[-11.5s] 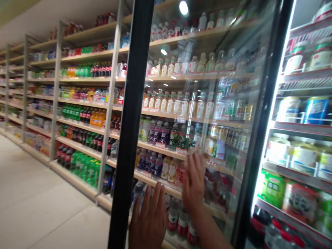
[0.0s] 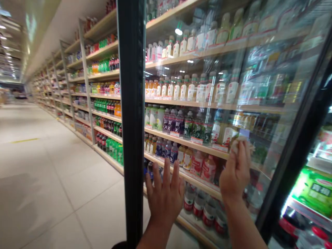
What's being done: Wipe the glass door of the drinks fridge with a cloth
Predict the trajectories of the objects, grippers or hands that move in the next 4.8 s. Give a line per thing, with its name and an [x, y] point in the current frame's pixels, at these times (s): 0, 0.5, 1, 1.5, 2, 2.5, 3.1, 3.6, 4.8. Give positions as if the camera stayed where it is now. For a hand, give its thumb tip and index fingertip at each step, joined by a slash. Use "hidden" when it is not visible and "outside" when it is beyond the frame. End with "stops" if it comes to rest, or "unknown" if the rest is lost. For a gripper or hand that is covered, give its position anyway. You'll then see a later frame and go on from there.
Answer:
crumpled beige cloth: [242, 146] [204, 152] [229, 146] [226, 150] [242, 144] [210, 156] [235, 169] [211, 152] [262, 167]
black-framed glass fridge door: [213, 100] [216, 101] [223, 96] [228, 94] [233, 96] [234, 96] [234, 96] [229, 95] [234, 93]
left hand: [182, 177]/[177, 163] [181, 177]/[177, 163] [186, 160]/[184, 143] [189, 145]/[187, 124] stops
right hand: [228, 159]/[238, 145] [205, 163]/[206, 149] [221, 162]/[223, 147] [220, 163]/[230, 147] [225, 154]/[238, 139] [208, 167]/[209, 151] [223, 178]/[234, 166] [208, 163]/[213, 147] [252, 168]/[260, 157]

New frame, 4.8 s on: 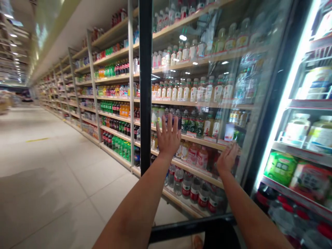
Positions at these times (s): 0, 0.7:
crumpled beige cloth: [233, 147] [189, 143]
right hand: [226, 148]/[233, 141] [187, 152]/[187, 140]

